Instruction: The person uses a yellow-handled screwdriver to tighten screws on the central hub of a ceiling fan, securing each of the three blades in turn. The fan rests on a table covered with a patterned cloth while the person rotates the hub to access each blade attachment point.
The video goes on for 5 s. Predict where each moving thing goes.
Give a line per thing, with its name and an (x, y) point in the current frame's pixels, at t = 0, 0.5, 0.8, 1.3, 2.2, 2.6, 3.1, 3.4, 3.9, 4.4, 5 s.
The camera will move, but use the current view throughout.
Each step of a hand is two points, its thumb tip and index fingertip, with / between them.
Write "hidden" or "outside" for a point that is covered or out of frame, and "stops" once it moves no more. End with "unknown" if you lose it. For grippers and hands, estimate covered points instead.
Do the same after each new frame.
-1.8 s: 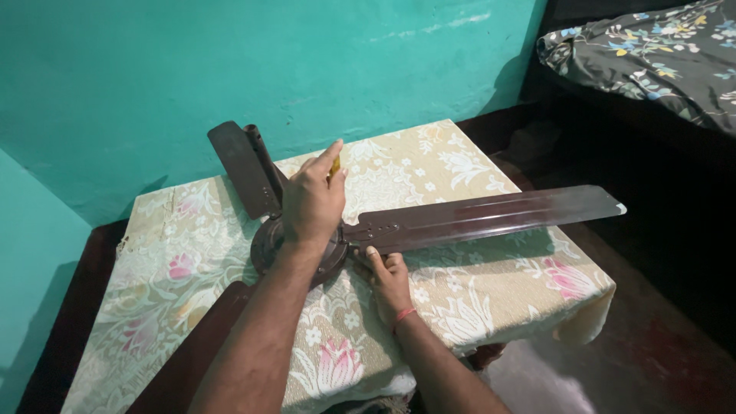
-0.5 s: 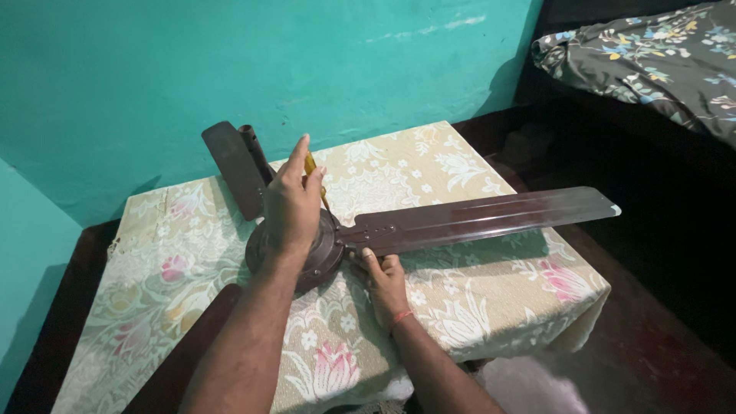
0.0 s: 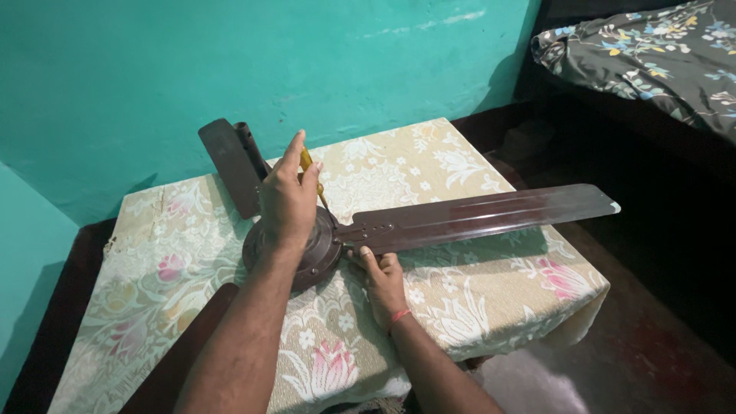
yellow-handled screwdriver: (314, 177) (316, 175) (320, 173) (320, 173) (326, 171) (329, 170) (328, 170) (332, 171) (327, 171) stops
left hand: (316, 162)/(298, 129) (324, 166)/(305, 133) (327, 160)/(314, 125) (328, 160)/(313, 131) (326, 152)/(319, 120) (337, 158)/(323, 127) (330, 154)/(324, 129) (337, 156)/(329, 132) (332, 150)/(322, 129) (332, 157)/(320, 128) (336, 162)/(324, 130)

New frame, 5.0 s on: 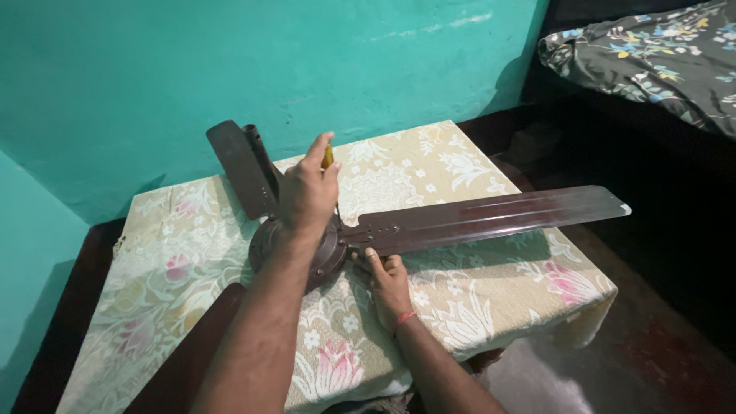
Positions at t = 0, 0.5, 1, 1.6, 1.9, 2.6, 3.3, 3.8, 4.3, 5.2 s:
yellow-handled screwdriver: (331, 173) (329, 169) (328, 169) (328, 169) (325, 168) (331, 170) (327, 169) (296, 209) stops
left hand: (342, 163)/(330, 132) (342, 162)/(323, 130) (336, 159)/(325, 127) (336, 158)/(325, 127) (333, 160)/(321, 126) (341, 166)/(327, 131) (334, 168)/(320, 123) (304, 210)/(290, 163) (310, 213)/(295, 176) (304, 206)/(292, 174)
right hand: (371, 250)/(373, 256) (373, 251)/(372, 254) (373, 250)/(374, 255) (373, 251)/(374, 255) (374, 249)/(374, 254) (375, 249)/(375, 252) (375, 249)/(371, 252) (344, 262)/(348, 254) stops

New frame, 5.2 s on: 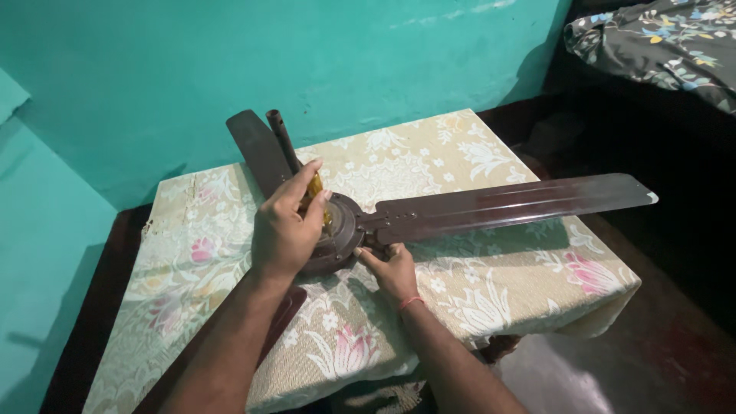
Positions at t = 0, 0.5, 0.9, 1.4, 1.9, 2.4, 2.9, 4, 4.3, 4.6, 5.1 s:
right hand: (359, 250)/(364, 243) (358, 253)/(366, 244) (342, 272)/(344, 252) (338, 265)/(341, 251) (339, 261)/(340, 252) (339, 261)/(341, 254) (339, 260)/(341, 253) (341, 259)/(343, 251) stops

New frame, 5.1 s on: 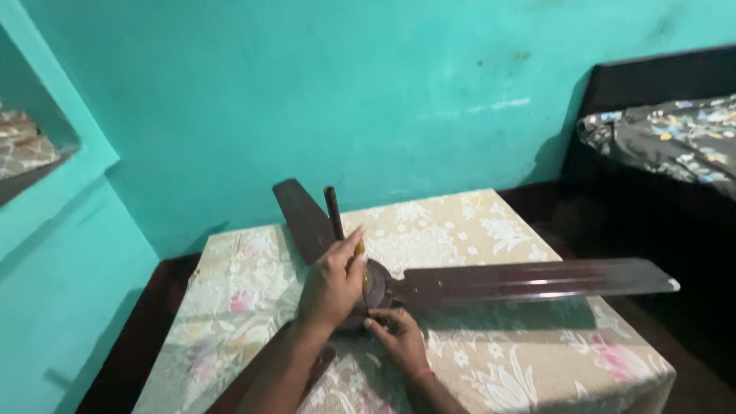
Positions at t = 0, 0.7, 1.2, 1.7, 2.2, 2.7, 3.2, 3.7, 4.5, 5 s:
yellow-handled screwdriver: (361, 261) (359, 259) (359, 260) (360, 262) (363, 261) (360, 259) (361, 262) (358, 261) (338, 258) (311, 266)
left hand: (365, 254)/(364, 223) (363, 252)/(358, 221) (370, 257)/(361, 227) (367, 255)/(363, 224) (371, 253)/(367, 220) (364, 254)/(361, 221) (369, 260)/(362, 231) (366, 256)/(359, 223) (343, 254)/(334, 224) (316, 260)/(305, 231)

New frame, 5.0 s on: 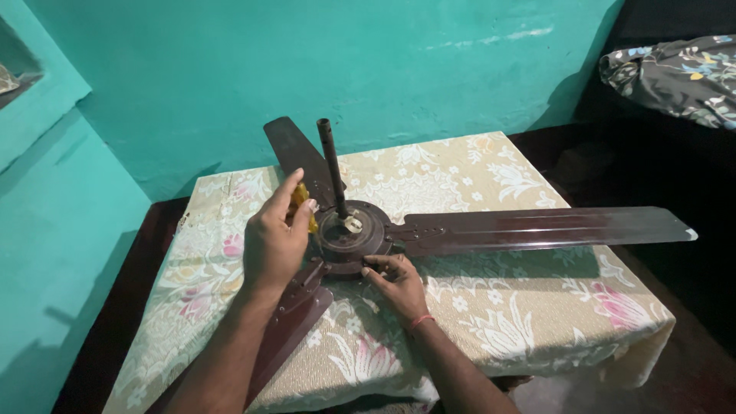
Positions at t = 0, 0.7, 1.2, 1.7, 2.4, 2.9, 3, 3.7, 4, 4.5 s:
yellow-handled screwdriver: (306, 208) (305, 210) (307, 210) (309, 210) (305, 210) (309, 210) (309, 210) (312, 211) (314, 211) (322, 209)
left hand: (311, 201)/(298, 170) (312, 204)/(299, 173) (316, 202)/(298, 173) (318, 202)/(299, 175) (314, 201)/(296, 176) (320, 202)/(299, 180) (321, 203)/(300, 182) (320, 202)/(309, 171) (324, 203)/(312, 172) (335, 207)/(327, 172)

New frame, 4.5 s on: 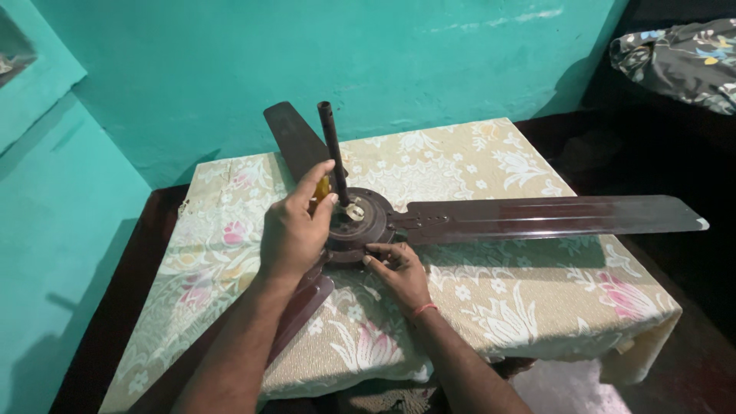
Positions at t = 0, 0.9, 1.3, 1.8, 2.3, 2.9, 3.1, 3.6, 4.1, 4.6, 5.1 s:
yellow-handled screwdriver: (323, 198) (319, 199) (318, 199) (317, 199) (316, 198) (311, 199) (313, 199) (311, 199) (310, 197) (317, 197) (285, 197)
left hand: (336, 196)/(328, 160) (331, 195)/(320, 165) (329, 194)/(319, 163) (334, 195)/(318, 161) (332, 196)/(320, 165) (326, 192)/(315, 162) (326, 194)/(318, 165) (324, 191)/(316, 162) (325, 191)/(316, 162) (335, 194)/(318, 161) (291, 185)/(275, 152)
right hand: (367, 261)/(369, 249) (348, 282)/(348, 283) (324, 278)/(318, 277) (327, 278)/(318, 278) (330, 279)/(317, 274) (334, 281)/(319, 271) stops

